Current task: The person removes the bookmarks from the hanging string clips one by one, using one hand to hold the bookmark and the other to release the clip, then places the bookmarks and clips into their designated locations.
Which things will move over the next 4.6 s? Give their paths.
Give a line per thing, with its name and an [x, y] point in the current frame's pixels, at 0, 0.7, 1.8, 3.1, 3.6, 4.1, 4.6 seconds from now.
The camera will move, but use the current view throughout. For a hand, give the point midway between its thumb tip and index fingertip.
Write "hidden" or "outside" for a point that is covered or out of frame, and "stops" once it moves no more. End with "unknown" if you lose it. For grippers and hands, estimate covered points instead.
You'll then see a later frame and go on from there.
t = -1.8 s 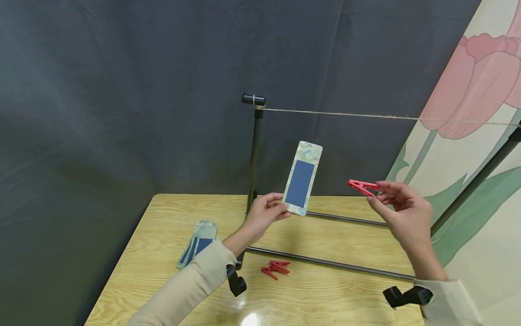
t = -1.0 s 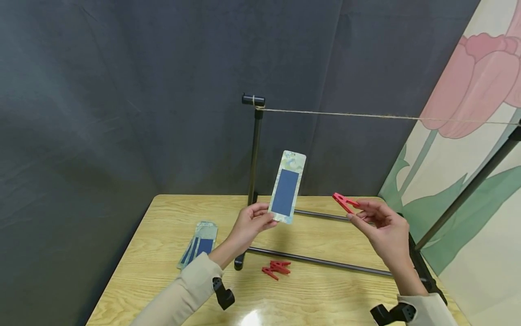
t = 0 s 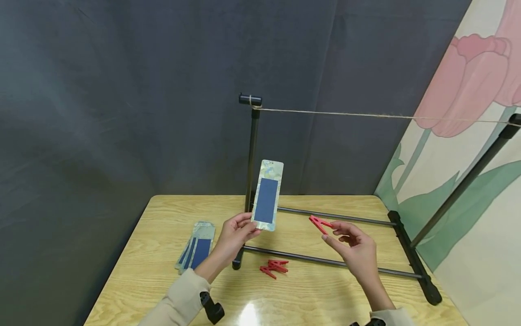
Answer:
blue and pale green bookmark: [267, 196] [255, 200] [223, 209] [201, 240] [197, 248] [197, 250] [199, 253]
red clothespin: [320, 225] [307, 234] [292, 251] [298, 271] [296, 272] stops
left hand: [262, 219] [250, 225] [220, 235] [198, 264] [193, 269] [192, 273] [192, 275]
right hand: [334, 231] [321, 239] [305, 255] [310, 275] [307, 277] stops

